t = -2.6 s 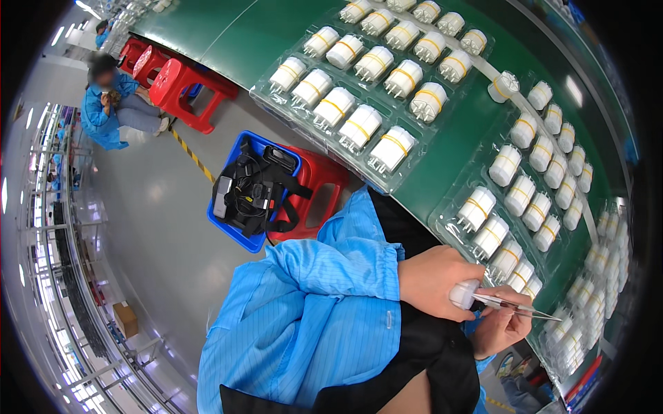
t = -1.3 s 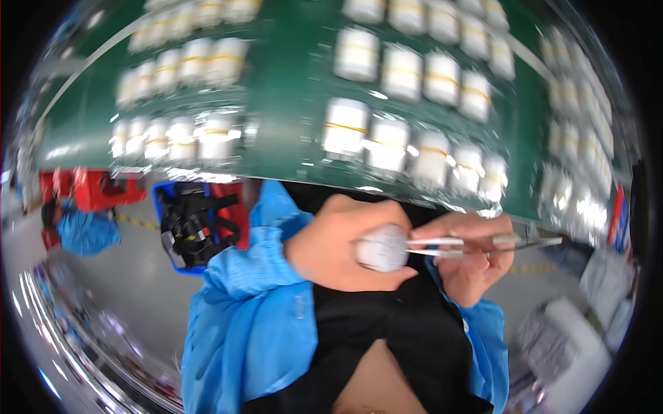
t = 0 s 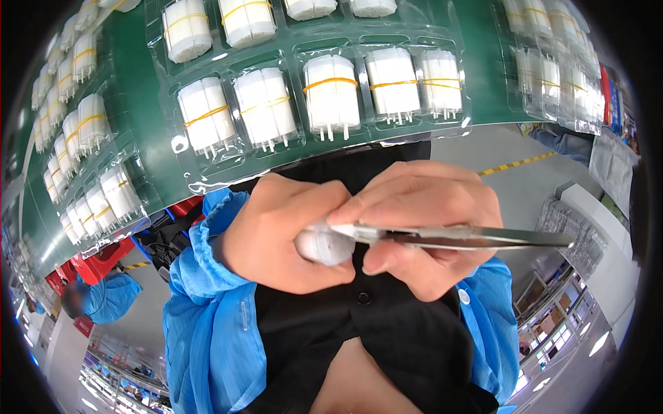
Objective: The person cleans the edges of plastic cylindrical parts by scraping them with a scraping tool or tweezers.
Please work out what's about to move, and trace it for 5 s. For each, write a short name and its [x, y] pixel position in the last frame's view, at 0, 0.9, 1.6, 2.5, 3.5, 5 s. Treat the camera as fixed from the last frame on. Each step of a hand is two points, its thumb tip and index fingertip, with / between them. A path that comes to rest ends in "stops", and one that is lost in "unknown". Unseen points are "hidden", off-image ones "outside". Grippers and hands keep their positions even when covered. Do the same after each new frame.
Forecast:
metal tweezers with white tips: [445, 237] [500, 140] [519, 144] outside outside [514, 51]
rubber-banded bundle of white plastic parts: [325, 242] [270, 254] outside outside outside outside
rubber-banded bundle of white plastic parts: [206, 115] [206, 115] [206, 115] [206, 115] [206, 115] [169, 166]
left hand: [348, 257]/[347, 224] [326, 319]/[309, 202] [439, 1]/outside [214, 220]/[179, 194] [312, 127]/[283, 89] [211, 215]/[120, 142]
right hand: [374, 281]/[370, 219] [502, 163]/[472, 115] [520, 155]/[499, 121] outside outside [524, 51]/[483, 42]

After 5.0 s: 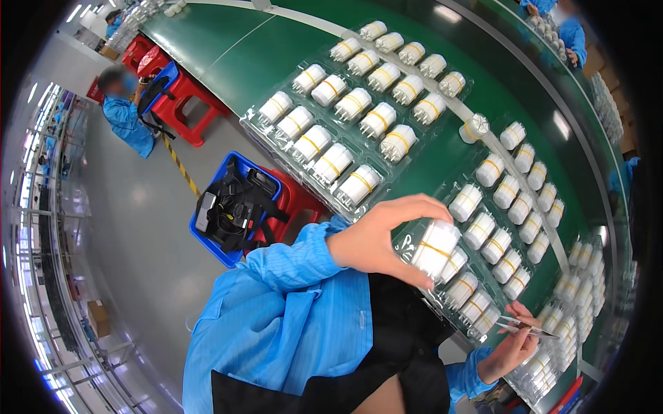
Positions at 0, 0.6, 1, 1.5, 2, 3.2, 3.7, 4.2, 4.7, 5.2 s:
metal tweezers with white tips: [525, 327] [493, 340] [478, 356] [478, 355] [477, 351] [473, 349] [480, 344] [480, 349] [477, 350] [472, 356]
rubber-banded bundle of white plastic parts: [435, 248] [430, 306] [431, 319] [432, 323] [428, 322] [424, 331] [428, 325] [430, 326] [431, 322] [427, 321]
left hand: [423, 281]/[451, 224] [420, 346]/[442, 315] [431, 343]/[440, 319] [430, 341]/[440, 323] [429, 335]/[438, 316] [421, 348]/[433, 334] [422, 345]/[439, 327] [425, 353]/[443, 324] [428, 344]/[444, 317] [424, 339]/[436, 315]
right hand: [528, 328]/[519, 318] [494, 351]/[487, 330] [447, 367]/[467, 334] [448, 363]/[468, 331] [459, 374]/[473, 335] [458, 371]/[469, 336] [464, 355]/[468, 329] [464, 365]/[472, 336] [467, 374]/[472, 338] [451, 370]/[462, 338]

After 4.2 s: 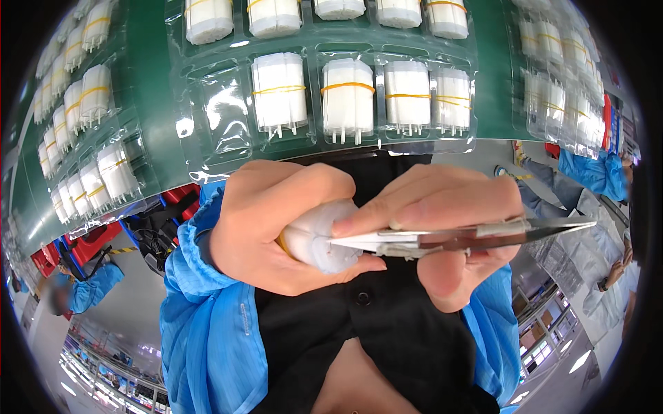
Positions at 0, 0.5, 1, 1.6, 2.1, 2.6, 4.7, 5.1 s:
metal tweezers with white tips: [461, 237] [454, 248] [450, 266] [444, 243] [441, 258] [445, 254] [442, 258] [447, 253]
rubber-banded bundle of white plastic parts: [323, 237] [317, 231] [317, 225] [316, 227] [309, 247] [317, 254] [314, 229] [319, 257]
left hand: [371, 263]/[349, 208] [365, 244]/[340, 189] [353, 238]/[330, 191] [348, 242]/[337, 204] [354, 264]/[345, 229] [360, 269]/[350, 232] [355, 244]/[328, 189] [366, 271]/[356, 233]
right hand: [434, 312]/[416, 213] [452, 334]/[418, 222] [408, 332]/[393, 236] [381, 306]/[362, 226] [411, 335]/[392, 232] [429, 321]/[398, 226] [404, 339]/[397, 239] [426, 333]/[401, 237]

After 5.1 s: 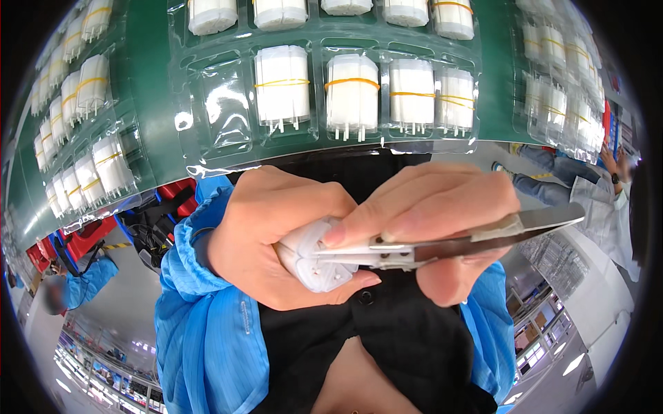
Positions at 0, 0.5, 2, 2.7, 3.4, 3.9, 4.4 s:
metal tweezers with white tips: [451, 246] [455, 260] [455, 263] [454, 244] [459, 254] [460, 243] [459, 239]
rubber-banded bundle of white plastic parts: [318, 254] [325, 239] [320, 219] [322, 264] [317, 238] [315, 228] [316, 227]
left hand: [366, 267]/[356, 228] [360, 254]/[349, 220] [345, 221]/[340, 187] [360, 274]/[354, 242] [364, 270]/[340, 192] [360, 221]/[338, 184] [360, 227]/[339, 190]
right hand: [431, 328]/[405, 231] [412, 327]/[390, 223] [374, 312]/[371, 225] [435, 320]/[414, 228] [458, 330]/[423, 230] [444, 320]/[416, 219] [439, 317]/[406, 224]

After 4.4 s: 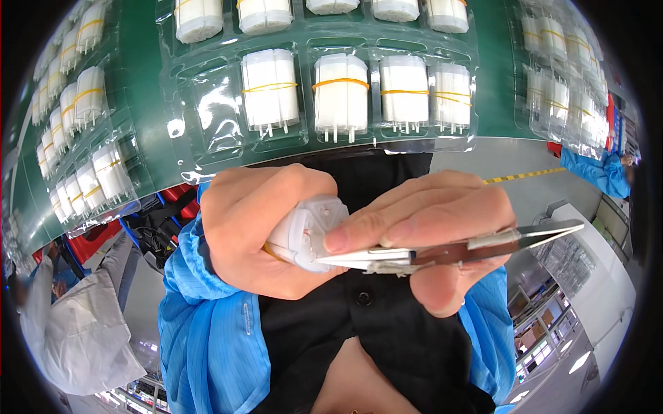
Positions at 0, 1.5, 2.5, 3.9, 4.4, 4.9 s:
metal tweezers with white tips: [451, 252] [449, 262] [443, 204] [459, 145] [465, 145] [462, 158]
rubber-banded bundle of white plastic parts: [309, 233] [316, 244] [306, 230] [209, 124] stops
rubber-banded bundle of white plastic parts: [199, 18] [199, 18] [199, 18] [199, 18] outside outside
left hand: [355, 233]/[331, 196] [352, 252]/[342, 220] [348, 289]/[329, 204] [177, 44]/outside [182, 41]/outside [180, 44]/outside
right hand: [427, 331]/[395, 234] [378, 306]/[374, 226] [430, 273]/[378, 175] [419, 174]/[430, 122] [431, 164]/[430, 119] [431, 181]/[419, 137]

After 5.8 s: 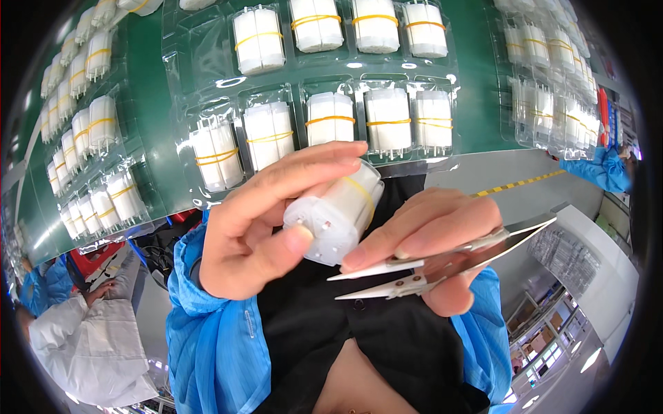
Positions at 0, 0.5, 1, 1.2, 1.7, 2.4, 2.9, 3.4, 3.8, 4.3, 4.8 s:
metal tweezers with white tips: [445, 264] [448, 238] [442, 271] [437, 260] [436, 248] [472, 191] [482, 161] [456, 186] [449, 224] [421, 282] [422, 278]
rubber-banded bundle of white plastic parts: [334, 212] [313, 247] [314, 263] [319, 262] [324, 265] [249, 222] [198, 56] stops
rubber-banded bundle of white plastic parts: [269, 135] [269, 135] [269, 135] [269, 135] [269, 135] [269, 135] [269, 135] [265, 141] [277, 248] [306, 267] [308, 269]
left hand: [313, 248]/[344, 156] [348, 264]/[308, 201] [358, 265]/[320, 224] [362, 266]/[342, 239] [367, 259]/[346, 233] [303, 277]/[247, 161] [230, 106]/[217, 49] [285, 210]/[251, 107] [322, 305]/[326, 205] [342, 277]/[334, 245] [342, 274]/[332, 253]
right hand: [455, 339]/[404, 258] [478, 294]/[425, 206] [431, 348]/[415, 250] [425, 342]/[403, 235] [436, 315]/[403, 226] [505, 235]/[432, 167] [473, 176]/[468, 156] [423, 207]/[423, 181] [464, 279]/[409, 204] [379, 335]/[361, 261] [388, 344]/[385, 255]

